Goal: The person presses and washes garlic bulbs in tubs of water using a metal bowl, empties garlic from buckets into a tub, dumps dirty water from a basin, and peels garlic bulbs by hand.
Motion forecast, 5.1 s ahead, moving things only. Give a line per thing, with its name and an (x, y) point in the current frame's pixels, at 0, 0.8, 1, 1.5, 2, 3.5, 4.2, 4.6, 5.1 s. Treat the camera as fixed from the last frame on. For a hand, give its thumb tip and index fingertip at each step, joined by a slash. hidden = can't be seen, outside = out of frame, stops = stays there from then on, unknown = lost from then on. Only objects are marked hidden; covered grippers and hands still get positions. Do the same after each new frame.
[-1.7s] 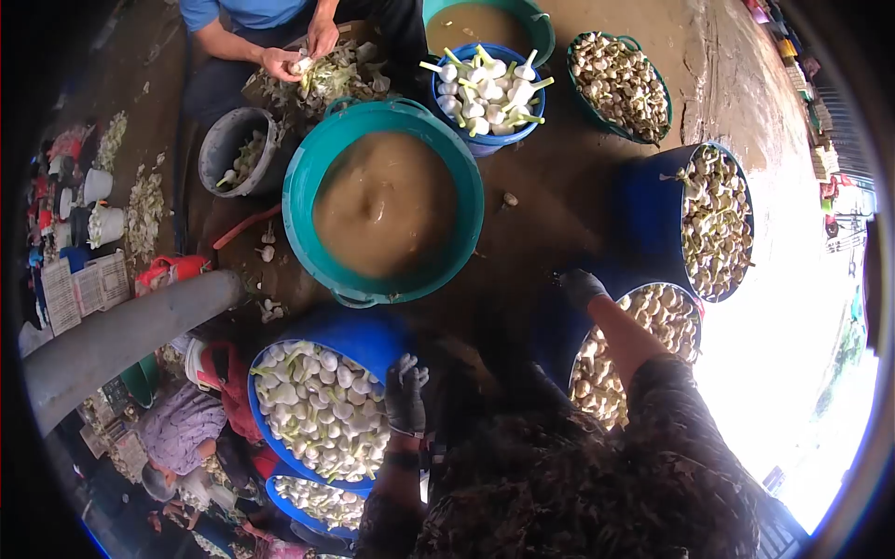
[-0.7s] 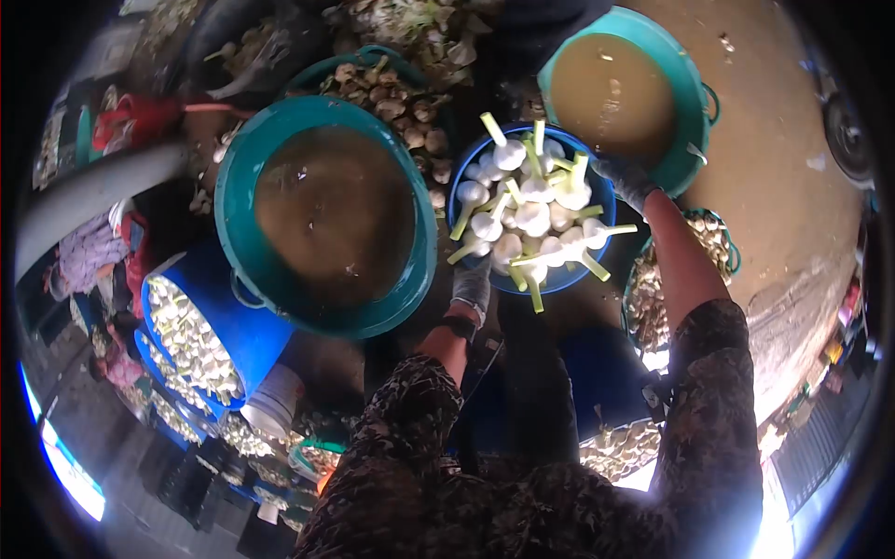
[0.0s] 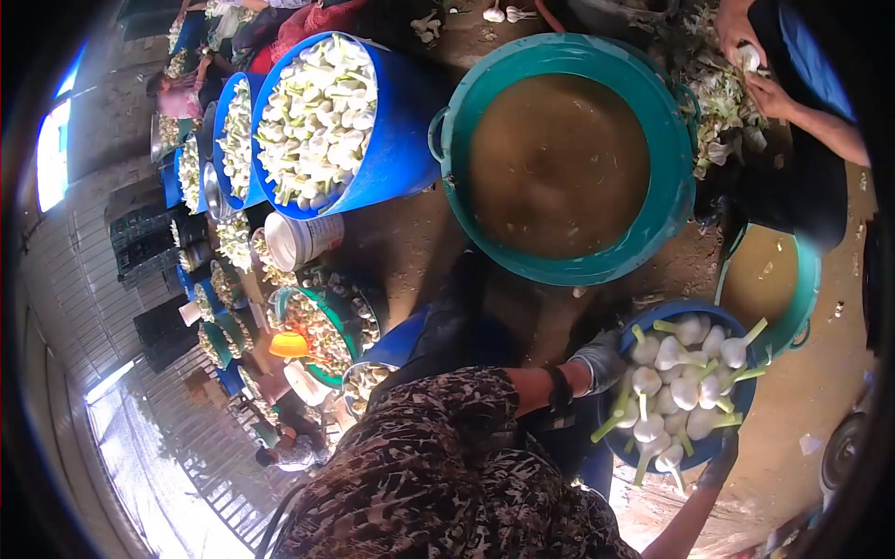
blue plastic bucket with label: (677, 389) (291, 261) (271, 205) (263, 186) (215, 174) (242, 146) (230, 157) stops
left hand: (625, 359)/(626, 335) (222, 212)/(249, 199) (251, 202)/(274, 187) (302, 195)/(305, 176) (214, 145)/(222, 130) (275, 97)/(275, 89) (211, 123)/(213, 100) (217, 129)/(208, 120) (201, 125)/(218, 108)
right hand: (727, 430)/(725, 419) (377, 392)/(390, 328) (212, 206)/(251, 209) (190, 120)/(203, 128) (200, 98)/(219, 104) (228, 153)/(230, 110) (208, 134)/(204, 115) (208, 131)/(204, 120) (207, 121)/(205, 111)

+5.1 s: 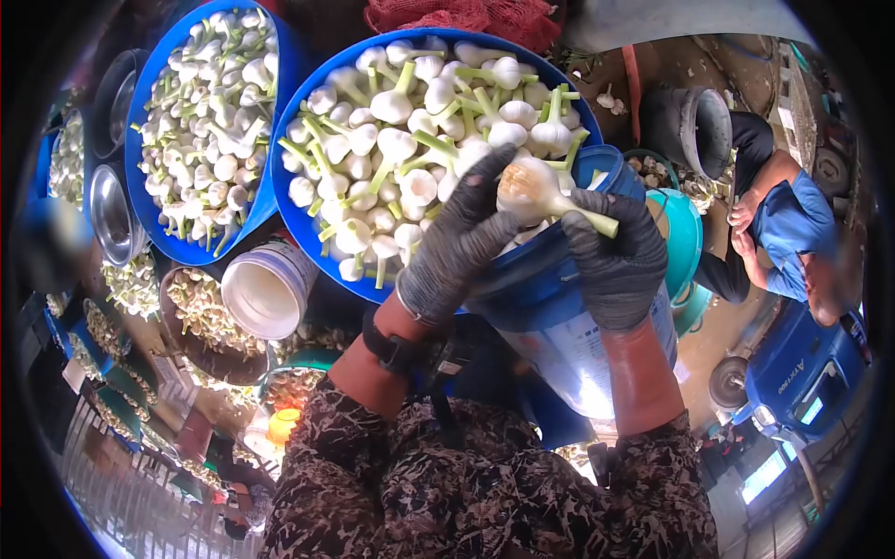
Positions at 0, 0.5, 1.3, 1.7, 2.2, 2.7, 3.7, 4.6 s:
large garlic bulb with green stem: (529, 191) (527, 202) (524, 195) (529, 191) (497, 204) (482, 217) (487, 213) (482, 198)
left hand: (521, 206)/(517, 156) (531, 173)/(532, 167) (546, 223)/(517, 155) (536, 199)/(524, 149) (533, 224)/(486, 157) (508, 231)/(475, 175) (517, 242)/(484, 181) (505, 226)/(474, 143)
right hand: (562, 220)/(584, 200) (557, 226)/(569, 213) (569, 202)/(578, 189) (571, 194)/(582, 190) (617, 170)/(617, 160) (556, 211)/(551, 187) (519, 207)/(529, 187) (524, 193)/(530, 185)

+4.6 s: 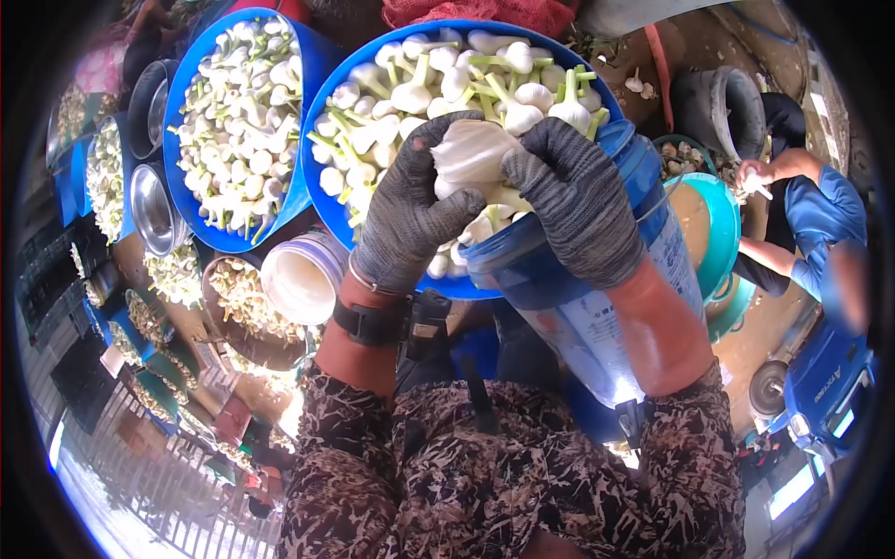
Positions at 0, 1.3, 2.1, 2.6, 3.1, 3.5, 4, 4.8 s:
blue plastic bucket with label: (585, 291) (585, 291) (585, 291) (645, 302) (605, 264) (600, 261) (592, 229) (596, 198)
large garlic bulb with green stem: (468, 168) (380, 249) (443, 240) hidden hidden hidden hidden hidden
white garlic skin: (475, 145) (526, 102) (496, 176) (762, 357) hidden hidden hidden hidden
left hand: (488, 192)/(462, 118) (342, 245)/(351, 204) (446, 254)/(447, 196) (524, 231)/(511, 242) (587, 100)/(592, 91) (552, 131)/(553, 121) (449, 153)/(479, 123) (461, 125)/(456, 134)
right hand: (509, 160)/(518, 153) (560, 120)/(547, 99) (468, 203)/(476, 186) (749, 354)/(750, 347) (699, 357)/(695, 331) (707, 353)/(698, 331) (713, 305)/(710, 283) (717, 272)/(701, 245)

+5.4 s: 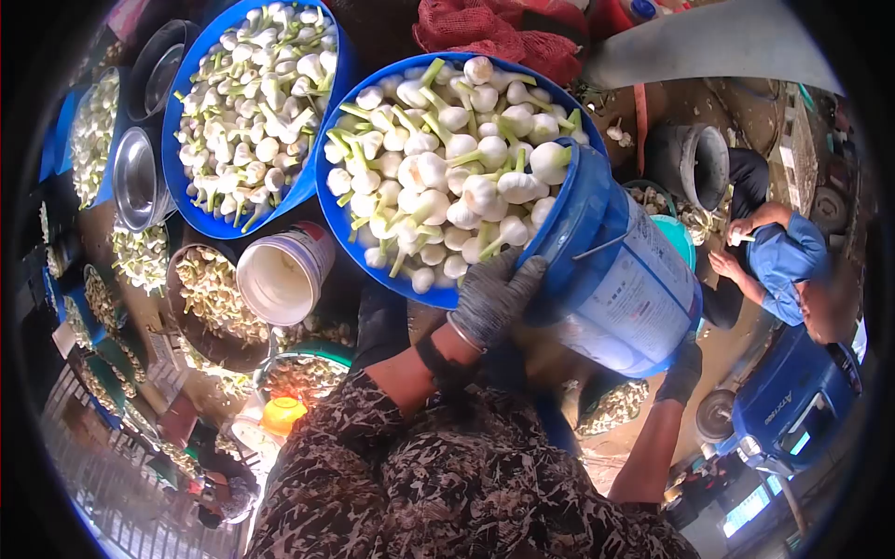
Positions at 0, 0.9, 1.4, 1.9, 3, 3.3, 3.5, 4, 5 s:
blue plastic bucket with label: (610, 266) (602, 279) (597, 285) (599, 276) (612, 301) (604, 300) (597, 302) (590, 300) (626, 323)
left hand: (541, 258)/(535, 265) (497, 160)/(493, 123) (499, 148)/(498, 122) (514, 217)/(514, 176) (598, 292)/(591, 276) (543, 221)/(563, 188) (552, 187)/(566, 161) (495, 251)/(512, 217) (628, 347)/(602, 352)
right hand: (691, 334)/(683, 333) (690, 352)/(685, 350) (683, 357)/(676, 354) (693, 348)/(686, 347) (694, 361)/(683, 357) (690, 365)/(681, 361) (686, 369)/(676, 364) (679, 366)/(667, 359) (714, 381)/(697, 376)

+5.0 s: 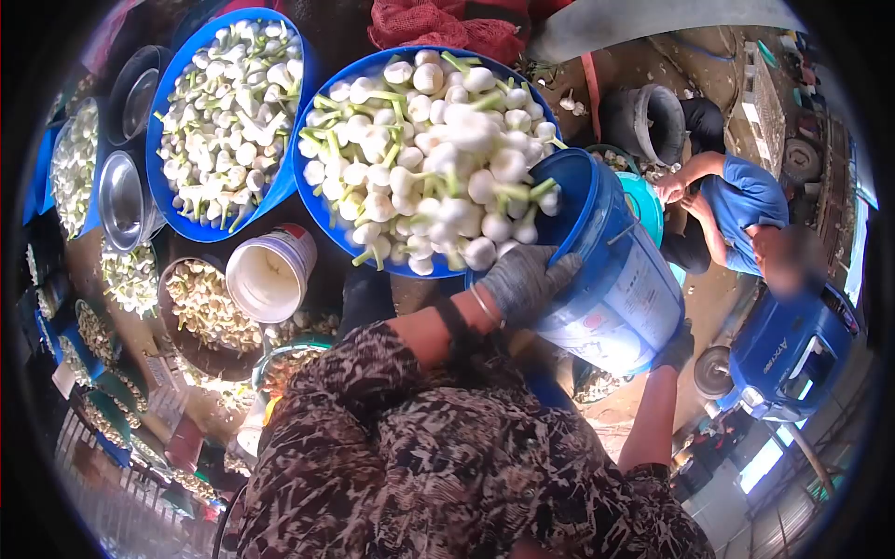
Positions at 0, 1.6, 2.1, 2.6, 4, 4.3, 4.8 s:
blue plastic bucket with label: (590, 263) (602, 344) (573, 358) (605, 343) (613, 306) stops
left hand: (580, 261)/(561, 275) (614, 410)/(620, 402) (519, 275)/(530, 249) (464, 243)/(465, 203) (379, 97)/(371, 66) (371, 107)/(363, 77) (352, 78)/(350, 58)
right hand: (692, 313)/(674, 312) (604, 398)/(600, 389) (584, 397)/(577, 390) (606, 357)/(597, 351) (433, 87)/(458, 62) (407, 99)/(428, 70) (373, 84)/(382, 67)

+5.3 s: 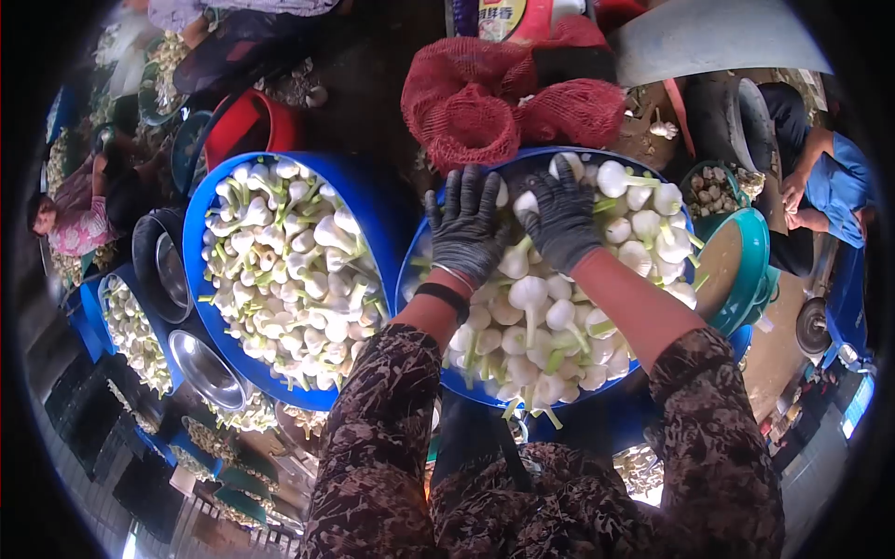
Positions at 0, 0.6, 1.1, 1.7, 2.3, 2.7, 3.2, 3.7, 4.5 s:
left hand: (503, 221)/(490, 171) (618, 211)/(614, 162) (628, 242)/(619, 188) (613, 291)/(616, 260) (623, 305)/(628, 266) (578, 364)/(586, 334) (570, 377)/(560, 339) (504, 350)/(471, 326) (460, 280)/(447, 253)
right hand: (521, 210)/(527, 174) (641, 213)/(658, 187) (646, 232)/(662, 199) (665, 271)/(670, 247) (647, 289)/(667, 262) (600, 352)/(616, 317) (578, 378)/(587, 343) (608, 320)/(627, 286) (564, 283)/(563, 253)

